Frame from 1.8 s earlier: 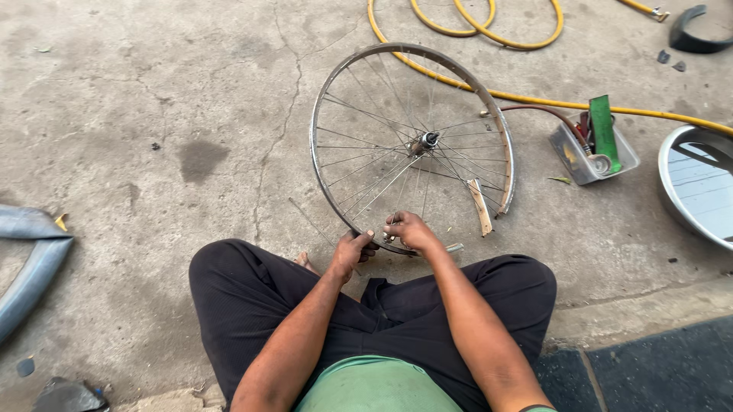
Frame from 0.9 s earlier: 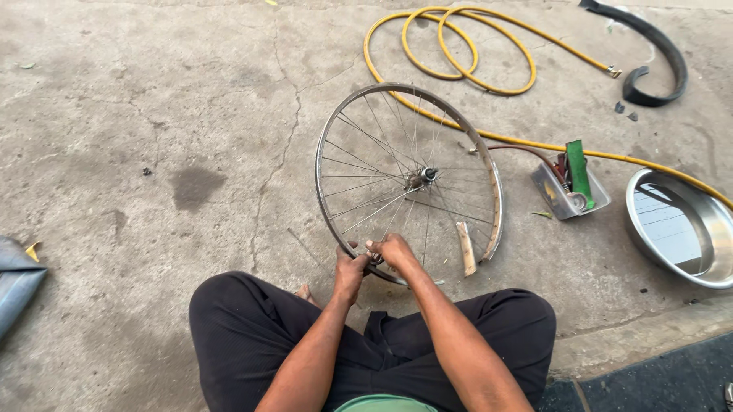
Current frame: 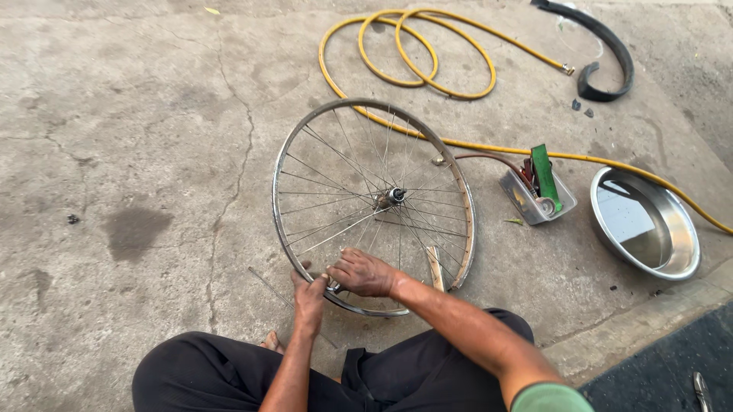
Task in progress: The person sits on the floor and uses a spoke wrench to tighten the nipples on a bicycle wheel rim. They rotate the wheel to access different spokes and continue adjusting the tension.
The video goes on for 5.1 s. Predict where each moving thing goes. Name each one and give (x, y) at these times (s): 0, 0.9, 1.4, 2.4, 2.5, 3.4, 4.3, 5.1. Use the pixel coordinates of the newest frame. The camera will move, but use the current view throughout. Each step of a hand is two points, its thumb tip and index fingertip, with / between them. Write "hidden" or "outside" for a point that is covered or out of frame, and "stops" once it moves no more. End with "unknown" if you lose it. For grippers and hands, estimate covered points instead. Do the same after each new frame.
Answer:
bicycle wheel with broken rim: (374, 206) (376, 205) (374, 207) (366, 192) (364, 192) (366, 193) stops
ring-shaped metal spoke wrench: (334, 284) (330, 270) (348, 285) (351, 288) (352, 288) (356, 289) hidden (361, 288)
left hand: (323, 277)/(306, 266) (324, 259)/(313, 259) (338, 281)/(339, 282) (346, 291)/(347, 294) (344, 291)/(343, 295) (349, 296)/(341, 304) stops
right hand: (339, 277)/(329, 268) (332, 278)/(331, 262) (350, 279)/(354, 274) (351, 276)/(351, 276) (354, 277)/(349, 278) (351, 279)/(356, 272) (353, 281)/(361, 268) (355, 281)/(360, 268)

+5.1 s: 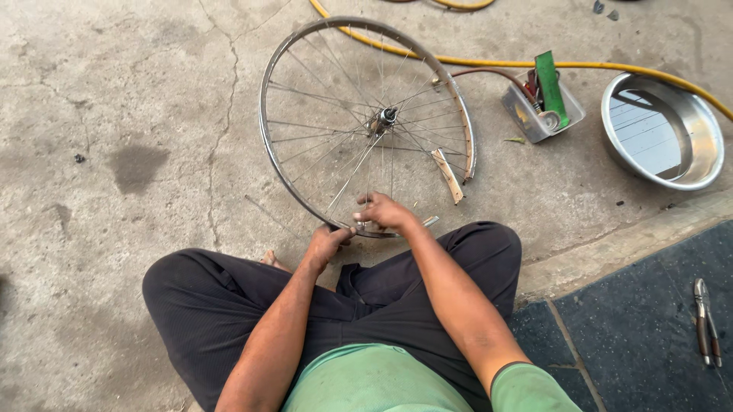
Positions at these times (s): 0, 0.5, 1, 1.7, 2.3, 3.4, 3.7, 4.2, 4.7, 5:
left hand: (352, 231)/(348, 235) (347, 229)/(346, 230) (345, 223)/(345, 225) (348, 222)/(347, 221) (343, 219)/(343, 216) (343, 216)/(343, 215) (343, 217)/(343, 215) (345, 220)/(345, 218) (347, 222)/(344, 224) (344, 222)/(340, 228)
right hand: (356, 215)/(362, 203) (360, 212)/(360, 215) (357, 211)/(357, 199) (352, 219)/(360, 218) (353, 213)/(356, 210) (360, 207)/(360, 192) (368, 213)/(358, 194) (359, 214)/(356, 210) (351, 210)/(361, 206) (358, 204)/(360, 190)

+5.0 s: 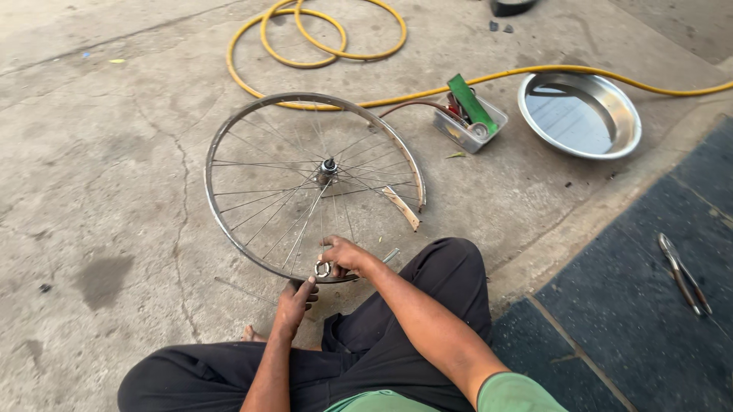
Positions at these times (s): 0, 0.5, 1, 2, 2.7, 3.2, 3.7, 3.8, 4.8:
ring-shaped metal spoke wrench: (322, 269) (320, 272) (325, 283) (321, 277) (332, 278) (331, 277) (330, 275) (330, 275) (320, 287)
left hand: (311, 279)/(311, 285) (310, 280)/(313, 288) (317, 288)/(317, 297) (315, 289)/(321, 294) (322, 291)/(324, 297) (325, 289)/(328, 294) (322, 286)/(329, 289) (319, 287)/(326, 290) (314, 287)/(318, 294)
right hand: (320, 258)/(322, 244) (316, 259)/(324, 241) (318, 271)/(327, 261) (322, 268)/(316, 254) (326, 271)/(328, 273) (325, 268)/(332, 257) (321, 267)/(331, 257) (323, 270)/(329, 270) (319, 270)/(328, 257)

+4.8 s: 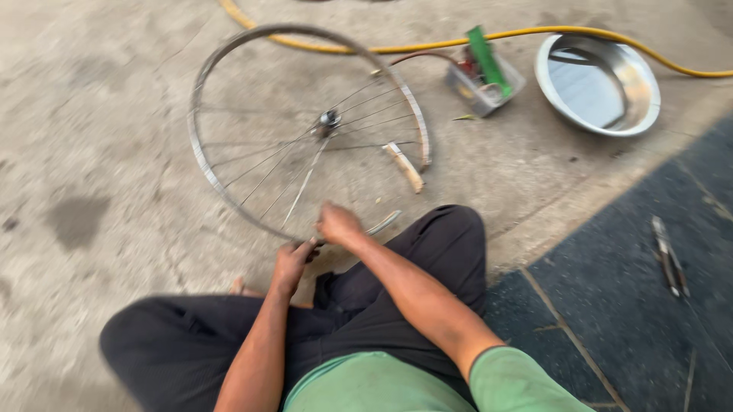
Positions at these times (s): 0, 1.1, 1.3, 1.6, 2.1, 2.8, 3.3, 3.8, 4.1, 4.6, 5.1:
ring-shaped metal spoke wrench: (317, 240) (332, 214) (323, 221) (317, 216) stops
left hand: (312, 240)/(315, 248) (310, 238)/(311, 247) (305, 237)/(306, 245) (305, 238)/(298, 236) (297, 238)/(293, 238) stops
right hand: (317, 223)/(328, 211) (335, 207)/(328, 207) (327, 214)/(322, 211) (321, 211)/(314, 207) stops

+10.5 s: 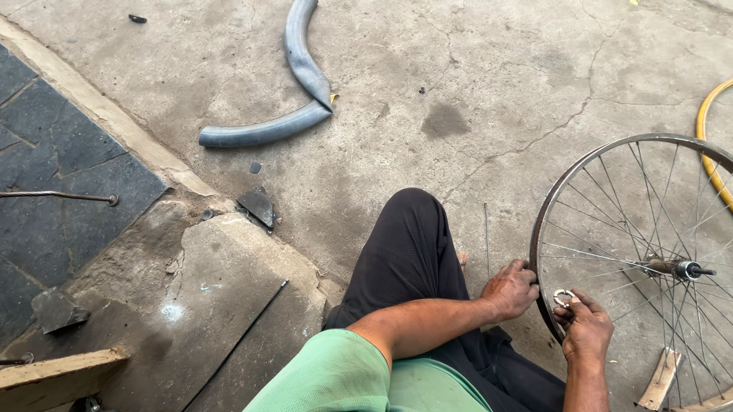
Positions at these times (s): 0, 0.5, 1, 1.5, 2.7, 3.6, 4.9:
bicycle wheel with broken rim: (659, 265) (662, 269) (661, 265) (642, 252) (666, 256) (667, 254) (646, 243)
ring-shaped metal spoke wrench: (565, 299) (566, 302) (562, 297) (569, 289) (593, 317) (586, 313) (553, 315)
left hand: (537, 290)/(533, 280) (538, 294)/(534, 284) (535, 296)/(529, 272) (534, 279)/(530, 273) (543, 300)/(534, 290) (544, 281)/(536, 264) (532, 283)/(525, 283)
right hand: (573, 299)/(574, 291) (575, 302)/(576, 294) (574, 301)/(573, 290) (581, 294)/(582, 286) (605, 318)/(603, 314) (594, 316)/(594, 307) (559, 310)/(555, 313)

